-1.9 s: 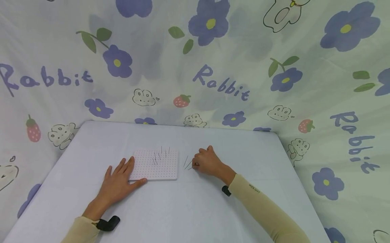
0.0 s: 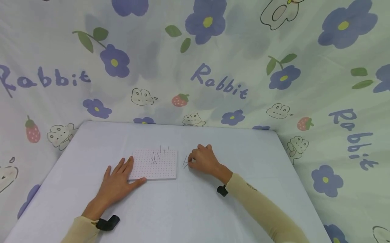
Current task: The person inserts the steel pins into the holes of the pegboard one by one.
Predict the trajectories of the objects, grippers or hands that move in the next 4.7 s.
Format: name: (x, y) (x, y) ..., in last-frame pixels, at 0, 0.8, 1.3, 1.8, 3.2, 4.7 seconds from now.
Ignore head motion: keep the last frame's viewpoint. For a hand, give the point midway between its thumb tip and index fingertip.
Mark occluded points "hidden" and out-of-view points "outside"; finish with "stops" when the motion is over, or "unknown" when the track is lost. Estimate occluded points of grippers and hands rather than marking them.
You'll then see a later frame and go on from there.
thin steel pin: (186, 163) (162, 157) (158, 156) (158, 156) (164, 157) (168, 158)
right hand: (183, 164) (156, 160) (153, 158) (152, 159) (156, 157) (161, 159)

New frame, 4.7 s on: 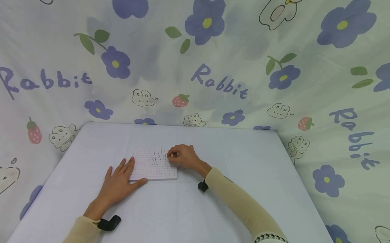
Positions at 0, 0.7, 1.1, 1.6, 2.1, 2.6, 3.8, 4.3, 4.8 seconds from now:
thin steel pin: hidden (187, 165) (187, 165) (187, 165) (186, 165) (186, 164) (177, 156) (173, 157) (171, 157)
right hand: (161, 159) (174, 157) (184, 163) (183, 165) (183, 165) (184, 165) (171, 157) (166, 157) (164, 158)

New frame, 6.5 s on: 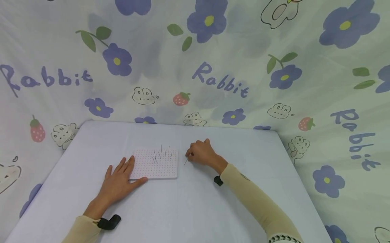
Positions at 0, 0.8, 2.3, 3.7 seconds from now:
thin steel pin: (186, 162) (185, 160) (181, 153) (174, 153)
right hand: (180, 158) (183, 160) (177, 155) (166, 154)

